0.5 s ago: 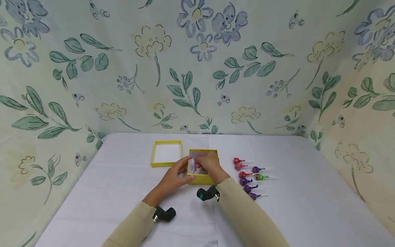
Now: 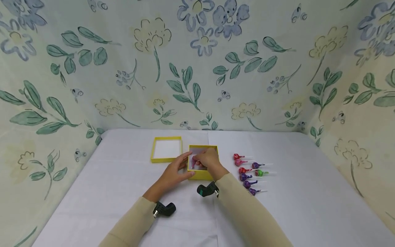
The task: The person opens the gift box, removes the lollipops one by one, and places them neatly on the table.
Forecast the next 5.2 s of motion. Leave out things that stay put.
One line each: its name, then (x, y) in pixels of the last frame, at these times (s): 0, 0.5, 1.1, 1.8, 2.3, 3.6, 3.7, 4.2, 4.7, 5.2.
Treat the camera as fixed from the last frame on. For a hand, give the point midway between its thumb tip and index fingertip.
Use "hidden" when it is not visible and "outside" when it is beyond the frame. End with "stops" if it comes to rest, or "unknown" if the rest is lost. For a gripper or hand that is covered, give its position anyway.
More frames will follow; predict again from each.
pink lollipop: (195, 160) (194, 156) (198, 147) (217, 149) (239, 155) (271, 171) (273, 171) (274, 178) (267, 180) (265, 180)
right hand: (198, 158) (198, 153) (202, 144) (222, 146) (243, 150) (284, 168) (286, 169) (289, 174) (283, 178) (283, 178)

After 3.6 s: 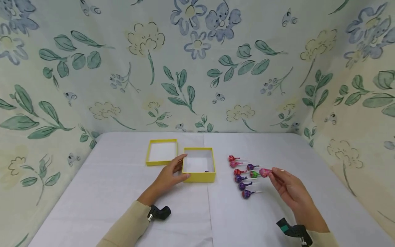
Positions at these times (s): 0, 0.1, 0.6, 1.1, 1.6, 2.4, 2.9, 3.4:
pink lollipop: (265, 172) (267, 172) (268, 179) (262, 181) (260, 181) stops
right hand: (278, 169) (280, 169) (283, 174) (277, 178) (278, 179) (281, 179) stops

